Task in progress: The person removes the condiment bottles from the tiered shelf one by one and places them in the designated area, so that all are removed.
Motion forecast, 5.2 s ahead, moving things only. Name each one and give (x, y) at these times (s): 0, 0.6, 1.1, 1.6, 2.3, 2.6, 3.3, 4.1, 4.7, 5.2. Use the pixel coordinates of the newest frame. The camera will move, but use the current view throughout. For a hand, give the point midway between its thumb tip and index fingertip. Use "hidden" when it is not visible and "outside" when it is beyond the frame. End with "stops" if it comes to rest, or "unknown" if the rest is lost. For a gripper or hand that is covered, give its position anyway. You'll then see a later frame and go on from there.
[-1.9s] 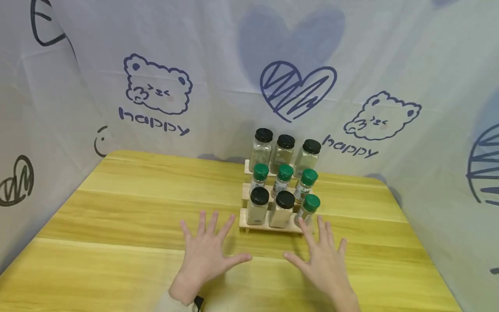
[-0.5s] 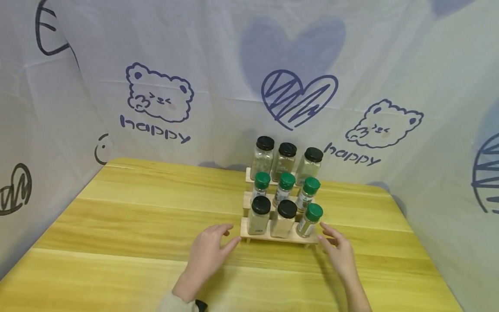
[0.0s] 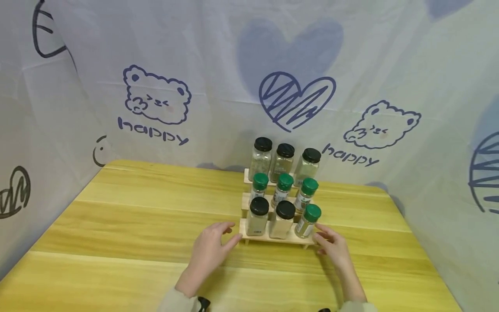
black-capped jar of gray-brown spice: (258, 217) (258, 217) (258, 217) (258, 217) (258, 217) (258, 217) (253, 219) (236, 215) (228, 209) (230, 206)
left hand: (238, 226) (242, 215) (251, 206) (259, 203) (261, 204) (260, 203) (253, 205) (236, 203) (227, 196) (229, 193)

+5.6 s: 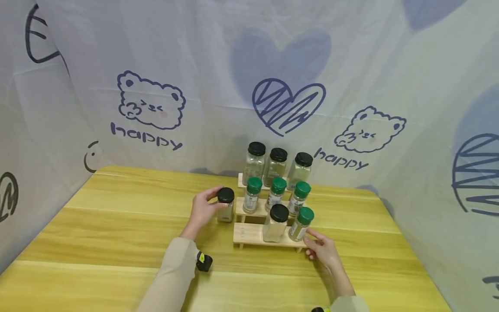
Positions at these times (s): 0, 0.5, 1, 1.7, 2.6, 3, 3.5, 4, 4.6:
left hand: (226, 192) (226, 191) (228, 188) (224, 191) (227, 198) (236, 200) (256, 205) (268, 208) (278, 211)

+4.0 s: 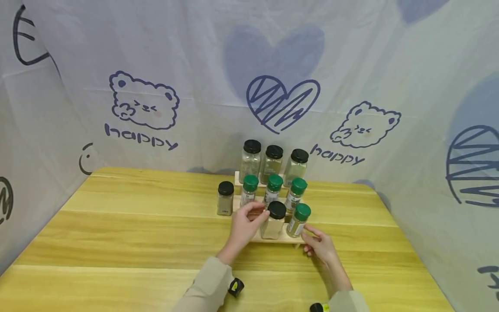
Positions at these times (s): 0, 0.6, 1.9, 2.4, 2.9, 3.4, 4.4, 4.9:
black-capped jar of beige powder: (274, 221) (273, 221) (269, 225) (262, 225) (253, 224) (243, 222) (221, 217) (210, 213)
left hand: (265, 206) (274, 208) (272, 211) (264, 211) (255, 210) (245, 208) (222, 203) (213, 200)

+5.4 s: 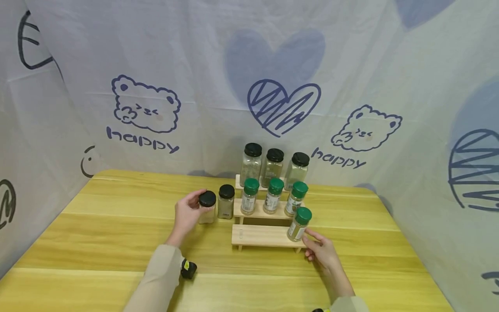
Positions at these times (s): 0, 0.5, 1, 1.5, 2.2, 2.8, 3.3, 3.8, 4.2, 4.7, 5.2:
left hand: (211, 196) (211, 190) (211, 189) (207, 187) (217, 194) (240, 206) (262, 213) (280, 214) (286, 211) (294, 209) (301, 211)

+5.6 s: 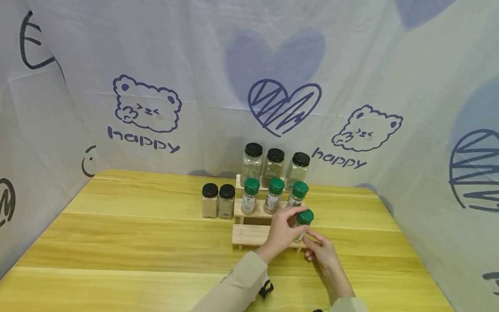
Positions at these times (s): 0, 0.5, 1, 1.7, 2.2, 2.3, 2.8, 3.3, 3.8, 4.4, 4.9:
green-capped bottle of tan spice: (302, 225) (299, 227) (292, 228) (280, 226) (265, 222) (262, 221) (246, 218) (231, 216) (211, 215) (196, 208) (192, 202)
left hand: (304, 213) (301, 215) (293, 216) (281, 214) (267, 210) (264, 209) (248, 204) (232, 203) (213, 202) (199, 196) (195, 190)

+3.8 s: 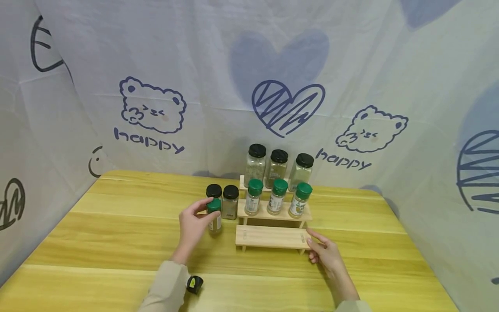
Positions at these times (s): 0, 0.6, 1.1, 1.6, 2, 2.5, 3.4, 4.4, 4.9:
green-capped bottle of tan spice: (214, 215) (200, 208) (196, 202) stops
left hand: (216, 202) (202, 196) (198, 190) (201, 189) (200, 191) (196, 191) (219, 197) (248, 197) (253, 189)

